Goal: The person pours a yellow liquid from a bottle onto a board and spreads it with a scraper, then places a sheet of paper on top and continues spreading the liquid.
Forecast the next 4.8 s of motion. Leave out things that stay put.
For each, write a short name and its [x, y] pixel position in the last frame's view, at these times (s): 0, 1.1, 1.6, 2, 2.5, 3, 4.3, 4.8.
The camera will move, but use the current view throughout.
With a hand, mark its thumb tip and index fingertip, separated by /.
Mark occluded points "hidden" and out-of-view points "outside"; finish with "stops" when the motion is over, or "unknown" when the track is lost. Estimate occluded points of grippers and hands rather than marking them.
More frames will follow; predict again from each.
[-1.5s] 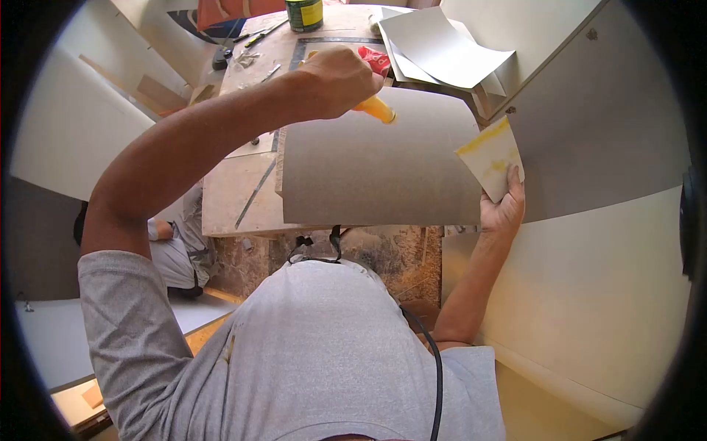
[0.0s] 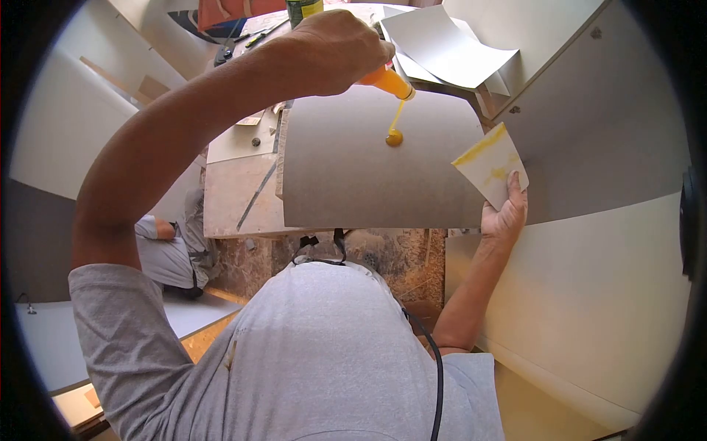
small bottle of yellow glue: [379, 78] [371, 95] [365, 97] [345, 104] [344, 103] [371, 105] [213, 136] [227, 153]
flat white scraper card: [492, 164] [478, 156] [475, 153] [463, 137] [464, 131] [472, 145] [400, 144] [383, 165]
left hand: [354, 63]/[372, 47] [347, 85]/[362, 63] [340, 92]/[355, 71] [323, 122]/[325, 93] [318, 101]/[331, 81] [346, 104]/[355, 83] [235, 133]/[225, 132] [247, 152]/[229, 146]
right hand: [516, 169]/[514, 161] [505, 159]/[504, 151] [494, 157]/[492, 151] [475, 147]/[474, 139] [475, 140]/[476, 131] [483, 155]/[484, 147] [414, 162]/[409, 147] [397, 179]/[388, 166]

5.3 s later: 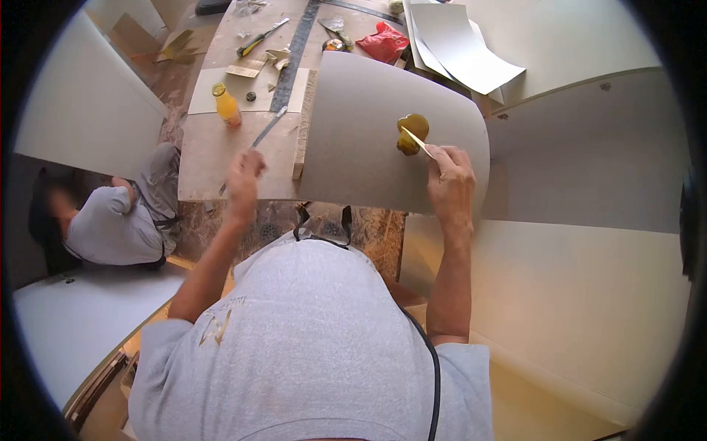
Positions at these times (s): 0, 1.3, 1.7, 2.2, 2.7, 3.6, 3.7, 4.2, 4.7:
flat white scraper card: [419, 142] [410, 149] [411, 148] [403, 144] [394, 143] [429, 160] [391, 144] [359, 143] [370, 223]
left hand: [255, 151]/[260, 154] [382, 106]/[384, 104] [278, 110]/[269, 104] [296, 157]/[321, 162] [313, 159]/[334, 166] [314, 160]/[331, 168] [314, 166]/[333, 172] [291, 156]/[332, 168] [293, 154]/[326, 158]
right hand: [432, 156]/[429, 144] [418, 163]/[417, 151] [419, 163]/[417, 152] [412, 157]/[408, 147] [409, 152]/[406, 143] [453, 171]/[448, 159] [416, 152]/[411, 140] [380, 150]/[375, 144] [387, 240]/[378, 230]

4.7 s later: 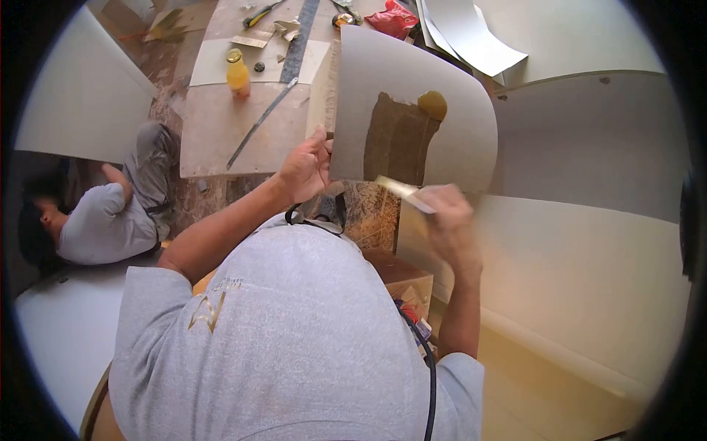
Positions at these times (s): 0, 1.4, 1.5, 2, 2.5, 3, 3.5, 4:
flat white scraper card: [404, 193] [365, 86] [357, 104] [364, 172] [474, 140] [444, 132] [403, 158] [432, 157]
left hand: [320, 123]/[353, 128] [312, 125]/[359, 140] [311, 125]/[358, 140] [301, 120]/[358, 136] [333, 131]/[358, 135] stops
right hand: [421, 210]/[413, 200] [390, 89]/[384, 84] [383, 106]/[376, 102] [385, 186]/[380, 175] [494, 150]/[490, 140] [462, 141]/[453, 132] [426, 169]/[414, 160] [448, 176]/[440, 171]

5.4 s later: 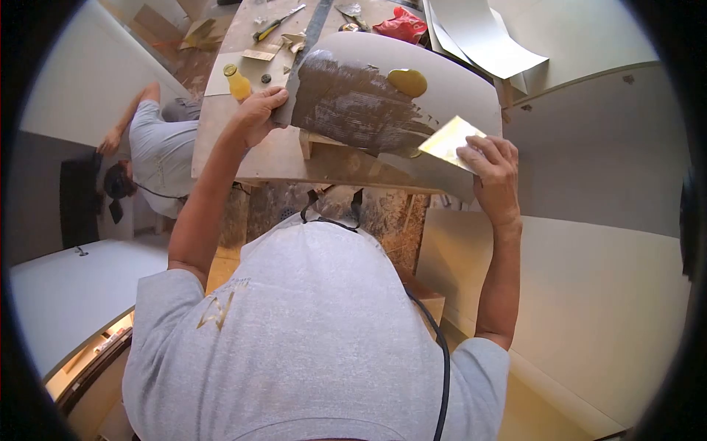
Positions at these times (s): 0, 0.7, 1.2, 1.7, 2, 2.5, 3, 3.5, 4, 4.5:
flat white scraper card: [454, 143] [452, 164] [461, 154] [417, 125] [440, 126] [407, 120] [457, 108] [432, 176] [433, 119] [405, 145]
left hand: [286, 87]/[294, 90] [279, 98]/[289, 101] [276, 99]/[287, 101] [278, 102]/[290, 104] stops
right hand: [470, 160]/[464, 149] [467, 180]/[459, 172] [475, 176]/[467, 157] [431, 135]/[419, 126] [461, 141]/[450, 126] [429, 126]/[418, 121] [473, 117]/[468, 107] [448, 193]/[439, 177] [453, 124]/[446, 114] [425, 157]/[415, 144]

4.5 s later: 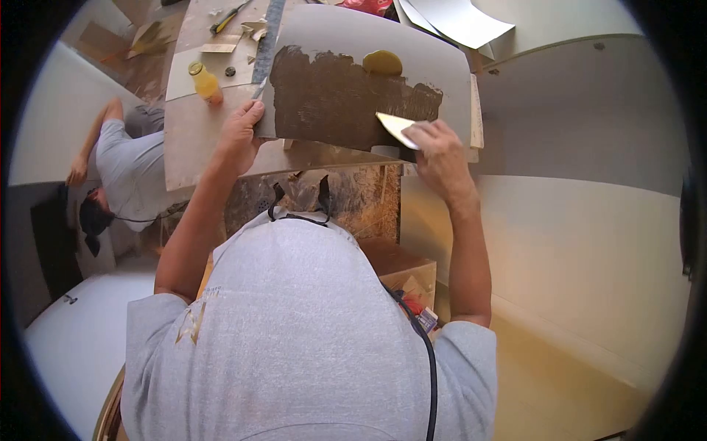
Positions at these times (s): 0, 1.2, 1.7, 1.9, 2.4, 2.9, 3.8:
flat white scraper card: [399, 129] [458, 91] [450, 150] [453, 185] [408, 75] [474, 111] [466, 134]
large grey laminate sheet: [367, 82] [375, 88] [380, 93] [378, 93] [368, 88] [378, 89] [382, 93]
left hand: [259, 99]/[272, 97] [367, 156]/[381, 157] [399, 133]/[422, 139] [394, 132]/[415, 138] [376, 165]/[393, 159] [366, 168]/[381, 156] [412, 136]/[436, 144]
right hand: [420, 139]/[408, 127] [470, 92]/[465, 84] [467, 162]/[458, 153] [470, 192]/[463, 182] [434, 78]/[421, 72] [489, 116]/[482, 108] [482, 145]/[474, 135]

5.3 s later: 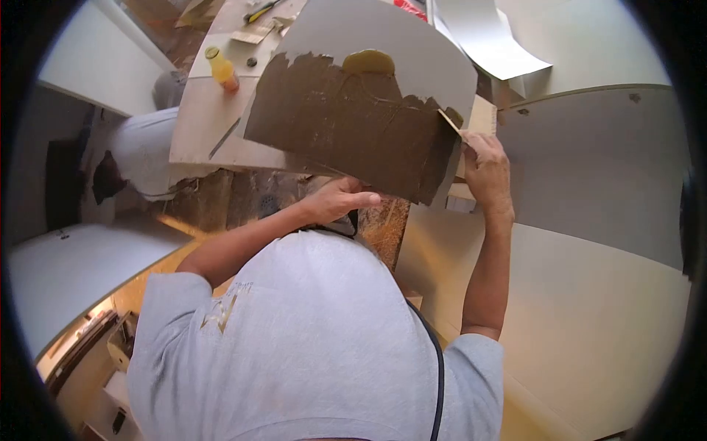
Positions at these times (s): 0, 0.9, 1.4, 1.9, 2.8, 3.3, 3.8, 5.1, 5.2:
flat white scraper card: [452, 125] [473, 105] [438, 139] [434, 224] [485, 217] [513, 245] [488, 218] [466, 212] [457, 220]
large grey laminate sheet: [358, 96] [366, 94] [364, 100] [367, 99] [388, 134] [431, 131] [422, 131] [421, 136] [419, 137]
left hand: [380, 193]/[386, 191] [378, 180]/[377, 195] [371, 172]/[384, 177] [366, 175]/[377, 185] [326, 203]/[342, 210] [399, 202]/[407, 202] [391, 211]/[399, 199] [405, 202]/[421, 203] [404, 202]/[421, 203]
right hand: [470, 143]/[465, 131] [486, 109]/[483, 98] [463, 155]/[450, 140] [450, 234]/[442, 222] [491, 225]/[489, 215] [515, 257]/[515, 248] [490, 223]/[491, 216] [471, 230]/[473, 217] [462, 239]/[466, 225]

